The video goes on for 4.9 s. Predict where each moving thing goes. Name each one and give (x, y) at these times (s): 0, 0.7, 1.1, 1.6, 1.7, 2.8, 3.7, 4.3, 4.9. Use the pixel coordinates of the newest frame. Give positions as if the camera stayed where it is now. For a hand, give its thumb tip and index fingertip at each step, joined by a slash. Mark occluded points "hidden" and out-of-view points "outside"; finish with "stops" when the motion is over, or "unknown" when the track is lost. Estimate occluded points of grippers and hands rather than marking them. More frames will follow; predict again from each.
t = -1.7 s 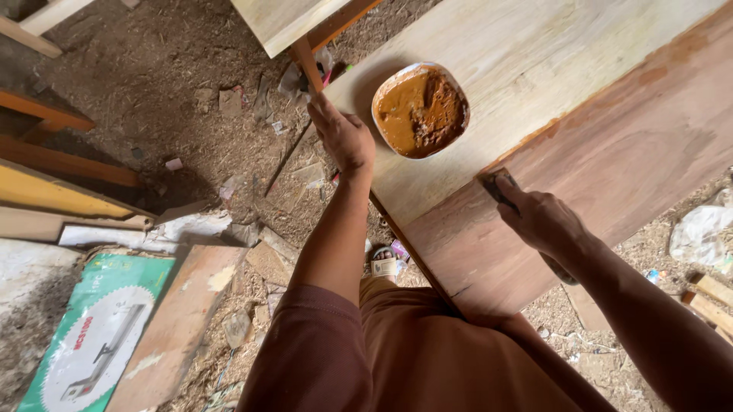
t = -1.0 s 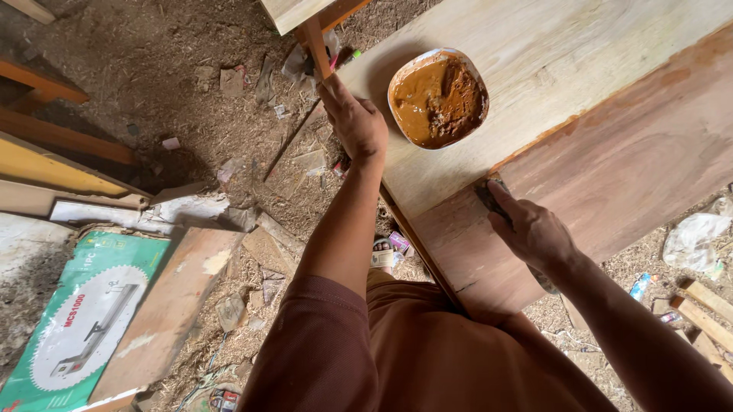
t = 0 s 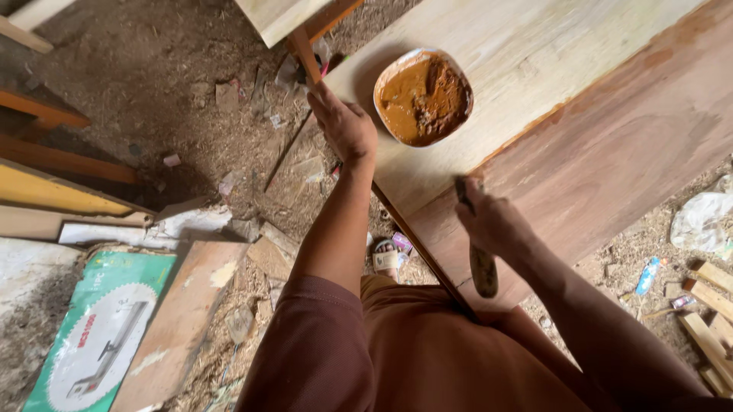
worn putty knife: (476, 236) (502, 237) (463, 256) (541, 236) (534, 235) (496, 204) (435, 233) (480, 215) (457, 208)
left hand: (343, 102)/(313, 78) (343, 100)/(309, 76) (339, 97)/(309, 75) (335, 98)/(302, 75) (333, 96)/(302, 75) (337, 47)/(326, 13) (341, 39)/(330, 13) (342, 31)/(333, 5) (344, 32)/(334, 8)
right hand: (462, 206)/(468, 193) (481, 209)/(477, 189) (447, 228)/(450, 222) (539, 204)/(507, 209) (534, 204)/(503, 209) (474, 196)/(472, 165) (427, 198)/(432, 189) (472, 202)/(463, 169) (452, 174)/(457, 172)

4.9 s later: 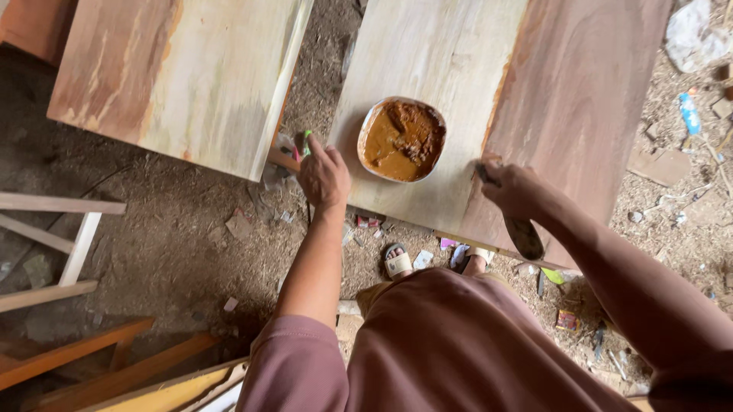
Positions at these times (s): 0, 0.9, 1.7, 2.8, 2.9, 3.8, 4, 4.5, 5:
worn putty knife: (510, 208) (535, 181) (536, 194) (521, 286) (520, 300) (588, 333) (575, 322) (477, 180) (487, 165)
left hand: (328, 145)/(308, 134) (325, 142)/(305, 130) (324, 142)/(304, 129) (319, 141)/(302, 129) (317, 138)/(297, 124) (322, 183)/(290, 162) (323, 180)/(294, 163) (356, 149)/(346, 131) (367, 129)/(375, 123)
right hand: (485, 186)/(486, 180) (505, 166)/(500, 152) (504, 195)/(485, 171) (508, 257)/(495, 279) (514, 270)/(502, 299) (586, 304)/(572, 337) (574, 292)/(557, 320) (455, 174)/(449, 149) (459, 162)/(452, 140)

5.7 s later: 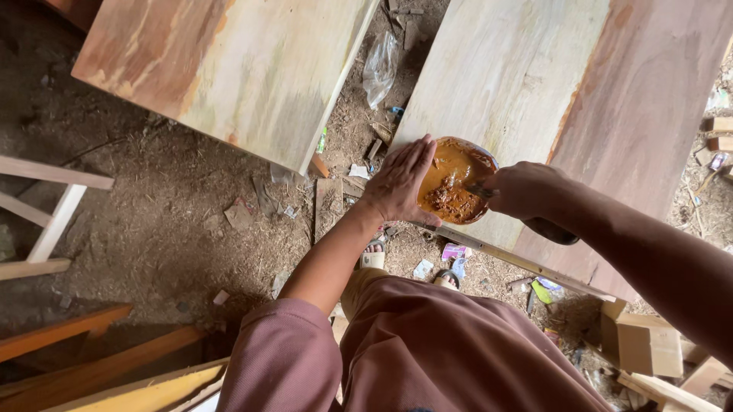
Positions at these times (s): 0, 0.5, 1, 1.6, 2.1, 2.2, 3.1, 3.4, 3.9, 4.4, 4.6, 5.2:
worn putty knife: (521, 211) (531, 213) (526, 215) (518, 214) (528, 218) (527, 219) (506, 205) (507, 206) (525, 210) (620, 279) (644, 309) (637, 287)
white bowl of brown wood filler: (456, 181) (458, 183) (459, 183) (458, 183) (460, 183) (459, 183) (453, 178) (455, 177) (456, 175) (471, 155) (498, 167) (498, 167)
left hand: (439, 227)/(430, 141) (442, 227)/(429, 144) (444, 228)/(431, 145) (446, 227)/(432, 145) (446, 228)/(432, 145) (445, 226)/(431, 144) (432, 222)/(420, 139) (432, 221)/(420, 138) (430, 214)/(413, 132) (446, 196)/(411, 129) (468, 235)/(454, 195) (414, 198)/(368, 188)
right hand: (497, 203)/(494, 201) (493, 210)/(493, 208) (493, 212)/(501, 208) (489, 211)/(487, 206) (496, 218)/(500, 218) (497, 215)/(500, 215) (474, 204)/(480, 206) (476, 204)/(474, 207) (515, 190)/(488, 187) (638, 259)/(604, 252) (659, 284)/(627, 283) (636, 264)/(618, 287)

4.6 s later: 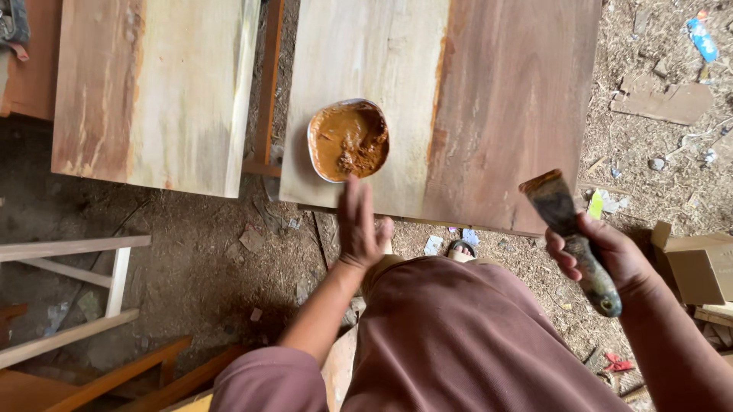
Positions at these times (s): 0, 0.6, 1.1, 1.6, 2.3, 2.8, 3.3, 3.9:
worn putty knife: (575, 243) (571, 221) (507, 187) (516, 199) (508, 189) (511, 184) (521, 240) (508, 209)
left hand: (383, 214)/(356, 180) (323, 193)/(285, 196) (301, 170)/(273, 175) (309, 171)/(282, 175) (313, 169)/(284, 173) stops
right hand: (584, 213)/(555, 220) (561, 197)/(554, 225) (489, 194)/(465, 177) (486, 199)/(483, 190) (485, 193)/(465, 181) (479, 183)/(477, 176) (483, 234)/(487, 234) (485, 211)/(461, 198)

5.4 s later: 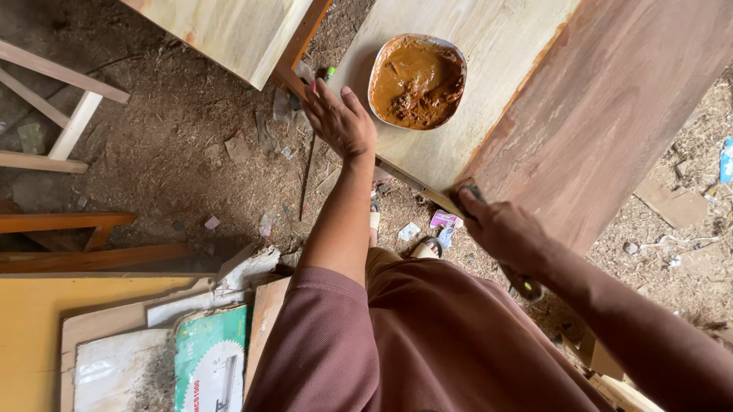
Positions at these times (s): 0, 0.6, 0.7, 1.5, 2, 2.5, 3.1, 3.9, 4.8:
worn putty knife: (497, 239) (587, 270) (595, 259) (569, 267) (572, 270) (564, 311) (578, 277) (584, 254) (558, 302)
left hand: (345, 86)/(313, 76) (338, 84)/(306, 72) (338, 83)/(305, 71) (326, 77)/(295, 70) (326, 76)/(294, 69) (327, 77)/(295, 69) (328, 78)/(295, 70) (328, 76)/(296, 70) (331, 69)/(298, 64)
right hand: (471, 217)/(461, 195) (537, 234)/(517, 220) (576, 229)/(555, 234) (562, 257)/(540, 227) (552, 252)/(548, 239) (534, 280)/(528, 267) (555, 257)/(545, 244) (564, 244)/(552, 215) (532, 270)/(528, 261)

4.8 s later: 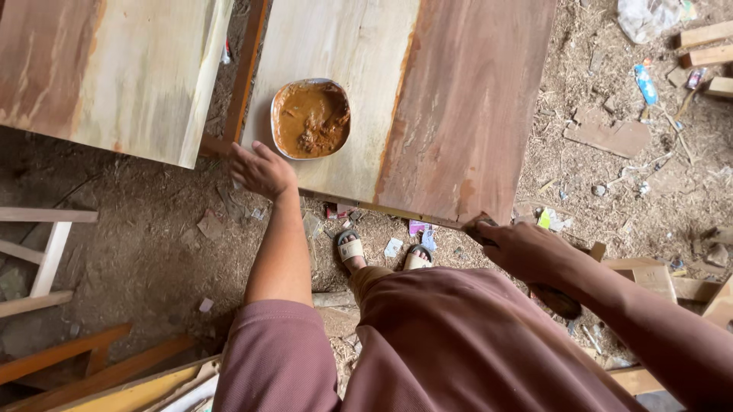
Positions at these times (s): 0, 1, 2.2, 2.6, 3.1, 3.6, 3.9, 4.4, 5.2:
worn putty knife: (521, 265) (492, 254) (419, 217) (387, 244) (382, 215) (406, 225) (396, 224) (373, 221) (396, 219)
left hand: (252, 134)/(224, 139) (256, 134)/(222, 137) (244, 88)/(233, 70) (249, 90)/(238, 73) (248, 94)/(236, 76) stops
right hand: (486, 244)/(484, 238) (468, 231)/(467, 222) (416, 211)/(450, 199) (400, 225)/(426, 218) (400, 194)/(413, 194) (411, 208)/(445, 197) (412, 205)/(438, 203) (393, 198)/(402, 199) (414, 197)/(440, 196)

